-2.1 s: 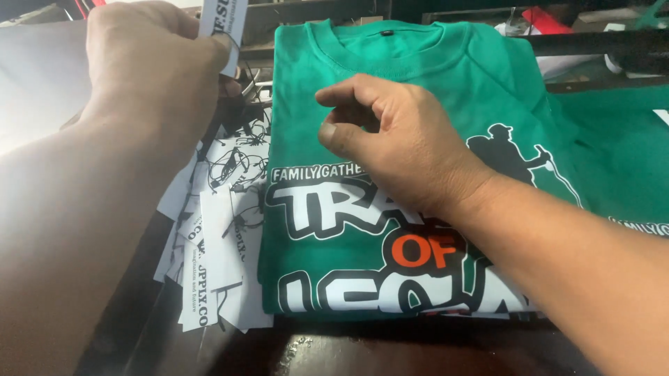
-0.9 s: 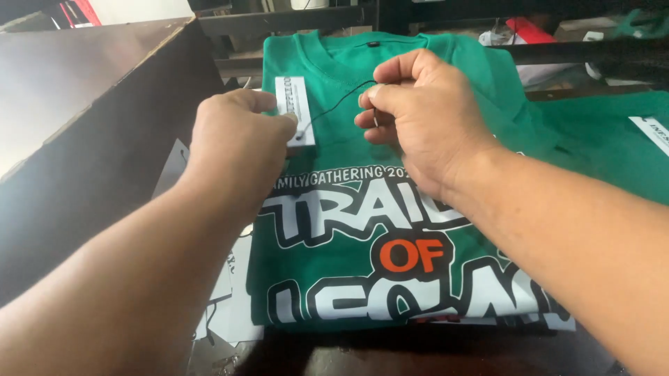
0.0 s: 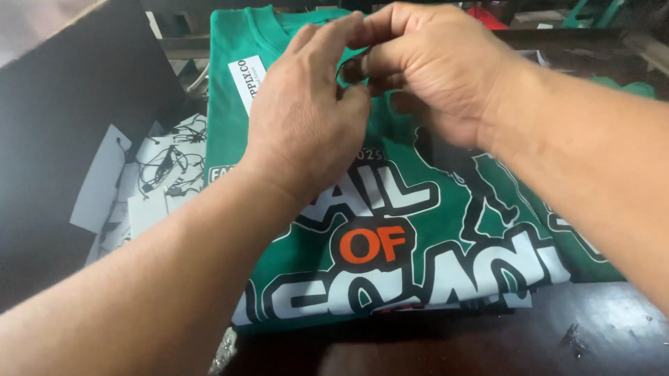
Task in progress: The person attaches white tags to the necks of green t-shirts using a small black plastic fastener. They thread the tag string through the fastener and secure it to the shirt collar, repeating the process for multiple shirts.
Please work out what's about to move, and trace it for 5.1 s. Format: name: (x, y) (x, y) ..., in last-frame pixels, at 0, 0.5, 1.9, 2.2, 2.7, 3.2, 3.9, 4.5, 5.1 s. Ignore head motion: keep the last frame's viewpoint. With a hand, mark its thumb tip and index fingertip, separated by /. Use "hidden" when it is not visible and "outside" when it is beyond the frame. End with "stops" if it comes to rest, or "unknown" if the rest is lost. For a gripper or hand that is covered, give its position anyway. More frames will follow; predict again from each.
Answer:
black tag string with plastic fastener: (347, 63) (352, 62) (368, 78) (371, 76) (325, 19) (319, 26) (324, 23) hidden hidden
left hand: (352, 87)/(348, 16) (336, 59)/(345, 75) (355, 66)/(344, 82) (357, 59)/(349, 78) (316, 21)/(313, 29) (309, 19)/(308, 33) (314, 28)/(318, 37) stops
right hand: (352, 69)/(346, 44) (376, 64)/(379, 64) (375, 79)/(382, 71) (374, 73)/(383, 57) (372, 8)/(366, 3) (349, 27)/(344, 10) (343, 34)/(325, 2) (341, 36)/(322, 14) (339, 37)/(318, 24)

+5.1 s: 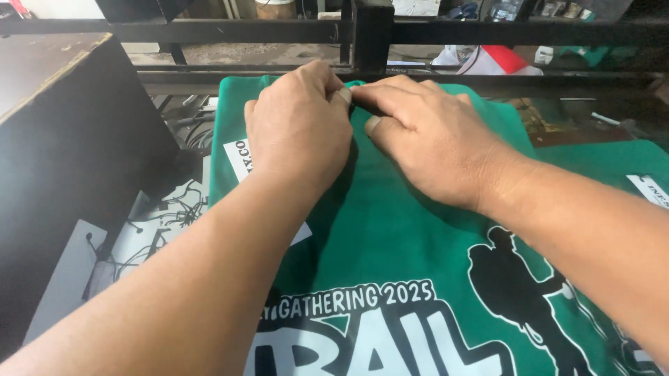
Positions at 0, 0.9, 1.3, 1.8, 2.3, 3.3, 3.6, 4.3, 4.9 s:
left hand: (341, 93)/(340, 105) (324, 78)/(328, 93) (327, 80)/(332, 95) (333, 80)/(336, 97) (326, 78)/(333, 95) (323, 77)/(332, 91) (324, 79)/(333, 91) (328, 79)/(335, 95) (325, 82)/(328, 101)
right hand: (377, 121)/(348, 96) (378, 115)/(368, 93) stops

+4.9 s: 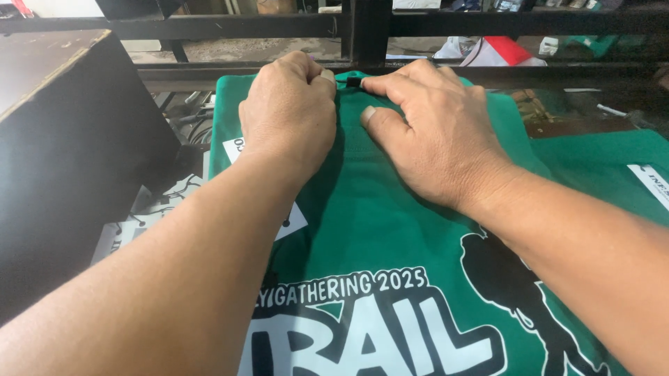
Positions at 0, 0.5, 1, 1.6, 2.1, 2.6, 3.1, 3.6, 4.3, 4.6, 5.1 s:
left hand: (320, 78)/(324, 97) (319, 79)/(322, 100) (319, 75)/(321, 94) (318, 79)/(325, 91) (327, 78)/(328, 95) (327, 75)/(328, 94) (336, 80)/(336, 101) (323, 74)/(328, 89) (325, 75)/(327, 95) (324, 76)/(329, 94) (324, 89)/(333, 93)

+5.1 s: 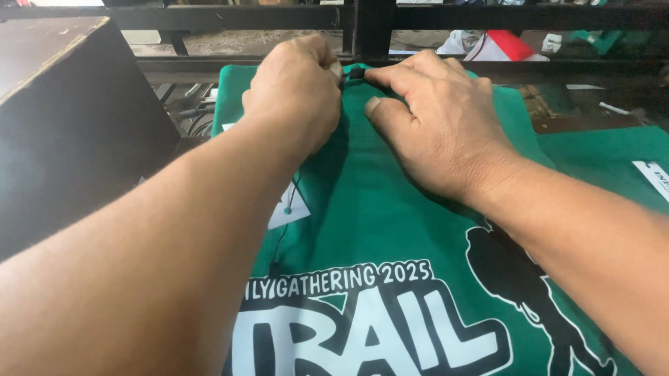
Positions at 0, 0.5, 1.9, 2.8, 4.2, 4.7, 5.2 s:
white paper hang tag: (287, 206) (287, 206) (248, 182) hidden hidden hidden hidden
black tag string with plastic fastener: (343, 75) (345, 67) outside (342, 63) (342, 70) stops
left hand: (328, 79)/(337, 83) (326, 61)/(329, 75) outside (326, 53)/(323, 65) (327, 60)/(323, 78) (331, 65)/(327, 80) (334, 65)/(330, 83)
right hand: (379, 100)/(366, 77) (378, 99)/(367, 75) (273, 254)/(253, 201) (392, 101)/(387, 75) (379, 111)/(374, 75) stops

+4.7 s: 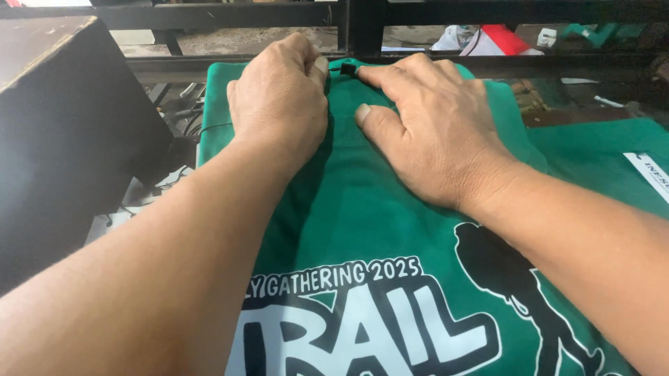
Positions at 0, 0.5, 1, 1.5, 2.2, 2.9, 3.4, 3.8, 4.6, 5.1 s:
left hand: (320, 63)/(317, 78) (322, 63)/(319, 81) (309, 81)/(328, 79) (314, 68)/(320, 79) (325, 63)/(322, 82) (319, 64)/(321, 78) (321, 59)/(319, 76) (325, 65)/(323, 82) stops

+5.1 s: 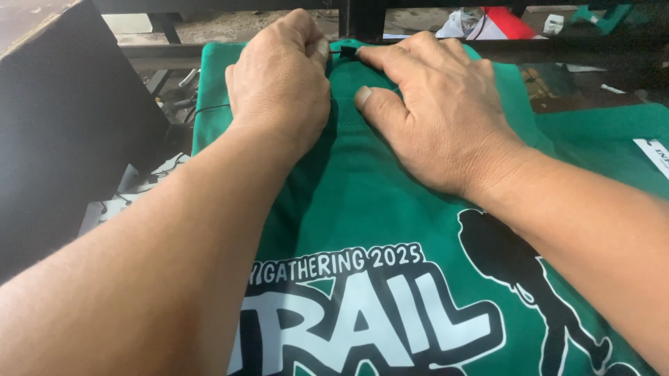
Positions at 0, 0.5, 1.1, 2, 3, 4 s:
left hand: (318, 45)/(322, 57) (333, 48)/(330, 66) (315, 39)/(317, 51) (331, 46)/(331, 64) (310, 45)/(321, 50) (337, 37)/(331, 55)
right hand: (366, 89)/(362, 51) (366, 90)/(360, 51) (366, 91)/(361, 52) (366, 90)/(360, 52) (369, 90)/(389, 34) (381, 64)/(391, 30)

